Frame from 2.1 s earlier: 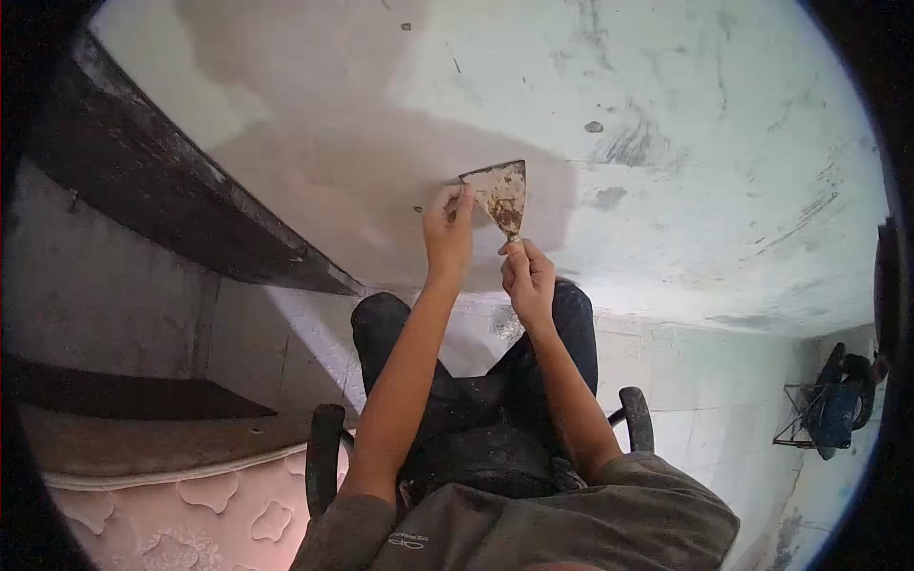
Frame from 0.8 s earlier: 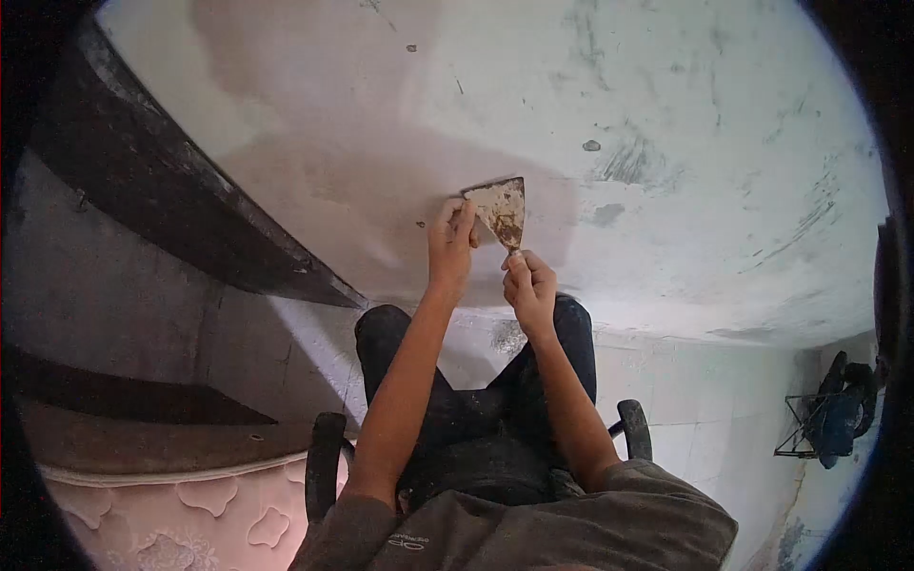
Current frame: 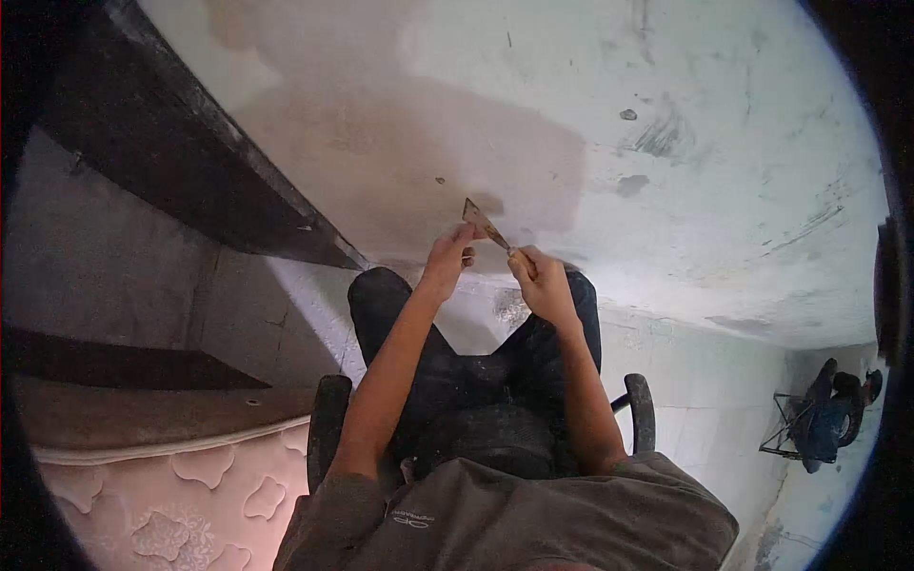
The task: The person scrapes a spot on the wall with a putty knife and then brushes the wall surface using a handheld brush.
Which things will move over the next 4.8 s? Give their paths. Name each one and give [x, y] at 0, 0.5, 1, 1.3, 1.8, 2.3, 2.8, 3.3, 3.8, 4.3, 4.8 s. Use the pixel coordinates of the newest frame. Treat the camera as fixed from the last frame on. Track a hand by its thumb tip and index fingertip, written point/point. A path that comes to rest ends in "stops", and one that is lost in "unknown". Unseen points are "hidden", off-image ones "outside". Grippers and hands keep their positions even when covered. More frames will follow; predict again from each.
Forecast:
rusty putty knife with wooden handle: [496, 236] [472, 216] [471, 216] [464, 218] [467, 216] [512, 173] [557, 245] [554, 241] [536, 255] [529, 255] [549, 253]
left hand: [469, 225]/[478, 233] [461, 231]/[463, 220] [471, 233]/[462, 211] [469, 229]/[455, 209] [474, 239]/[471, 222] [763, 422]/[747, 367] [803, 461]/[802, 434] [503, 283]/[496, 271] [481, 245]/[472, 233] unknown
right hand: [514, 261]/[519, 259] [492, 239]/[497, 239] [489, 239]/[498, 237] [483, 237]/[491, 235] [485, 239]/[494, 234] [727, 208]/[721, 200] [577, 277]/[582, 284] [569, 254]/[570, 259] [552, 270]/[562, 273] [558, 280]/[559, 274] [567, 274]/[569, 273]

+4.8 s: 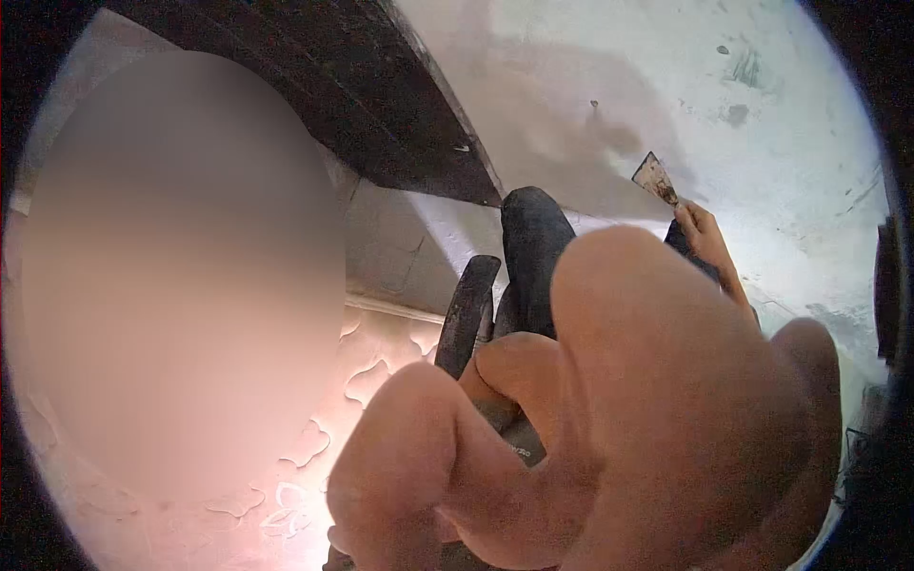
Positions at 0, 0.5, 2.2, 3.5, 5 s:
rusty putty knife with wooden handle: [667, 193] [668, 193] [657, 194] [523, 70] [538, 57]
left hand: [312, 407]/[390, 156] [292, 464]/[313, 237] [617, 141]/[613, 139] [569, 165]/[561, 162] [573, 168]/[565, 163]
right hand: [680, 210]/[681, 214] [682, 212]/[682, 215] [677, 211]/[677, 213] [552, 86]/[558, 78] [560, 79]/[567, 74]

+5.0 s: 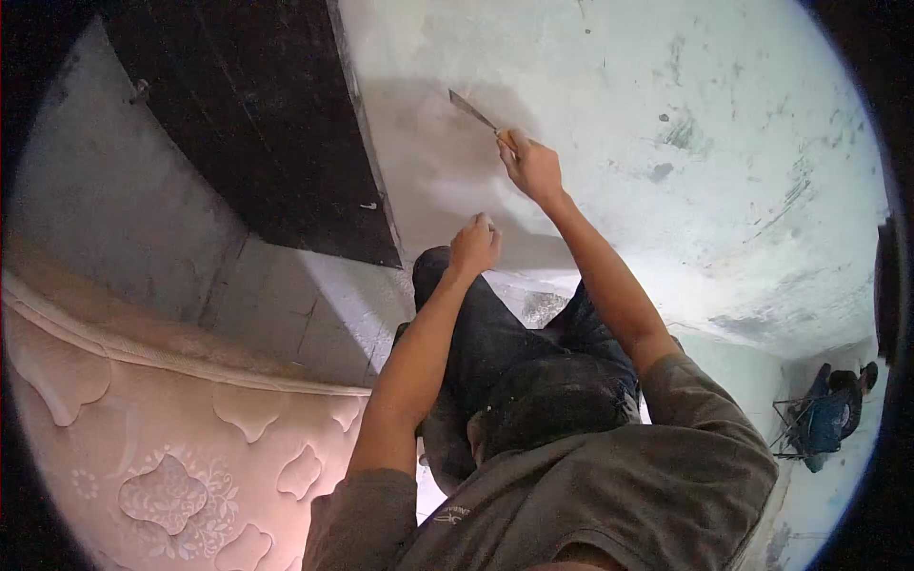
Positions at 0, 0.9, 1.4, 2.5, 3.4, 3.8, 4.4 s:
rusty putty knife with wooden handle: [484, 120] [479, 126] [476, 125] [478, 120] [479, 128] [478, 133] [479, 139]

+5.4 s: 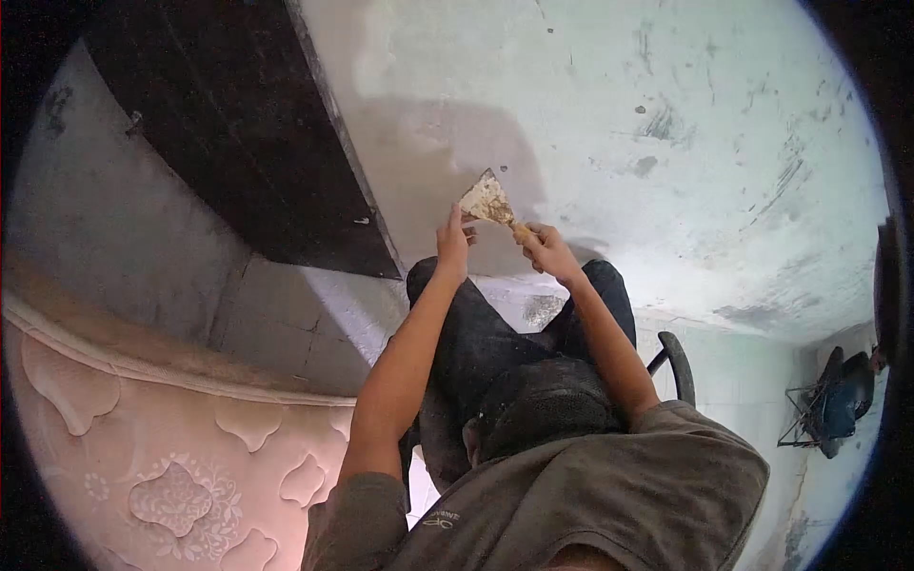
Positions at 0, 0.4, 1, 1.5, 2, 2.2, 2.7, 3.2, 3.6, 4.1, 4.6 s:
left hand: [455, 204]/[472, 210] [452, 204]/[471, 211] [452, 203]/[470, 208] [458, 206]/[471, 215] [466, 206]/[464, 211] [468, 208]/[461, 209] [474, 209]/[461, 207] [475, 213]/[462, 211] stops

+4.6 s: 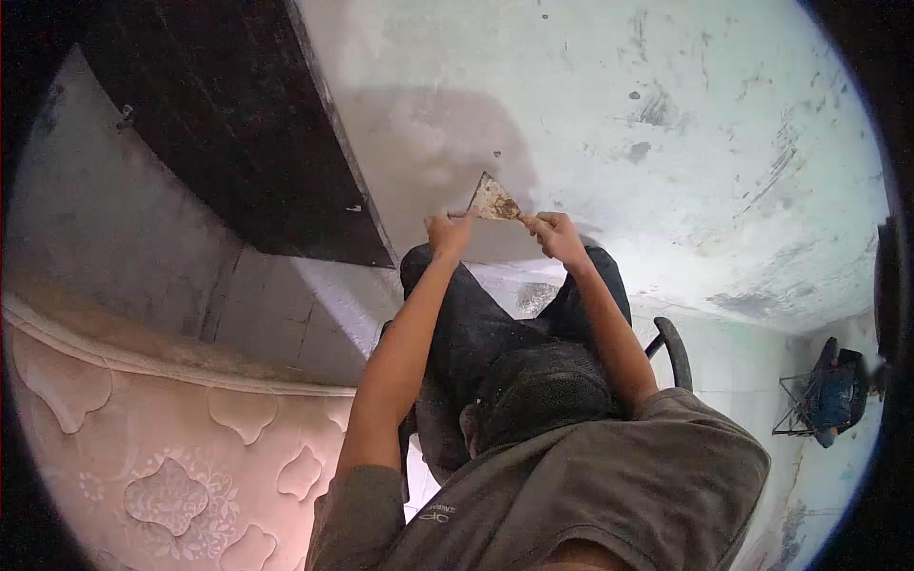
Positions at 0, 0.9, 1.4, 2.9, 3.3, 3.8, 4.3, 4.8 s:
rusty putty knife with wooden handle: [508, 208] [508, 209] [486, 172] [462, 146] [464, 144] [462, 145] [462, 149] [463, 154]
right hand: [528, 218]/[535, 236] [529, 222]/[526, 227] [510, 191]/[519, 194] [485, 160]/[486, 153] [486, 159]/[491, 154] [487, 159]/[491, 156] [483, 166]/[490, 161] [473, 170]/[484, 166]

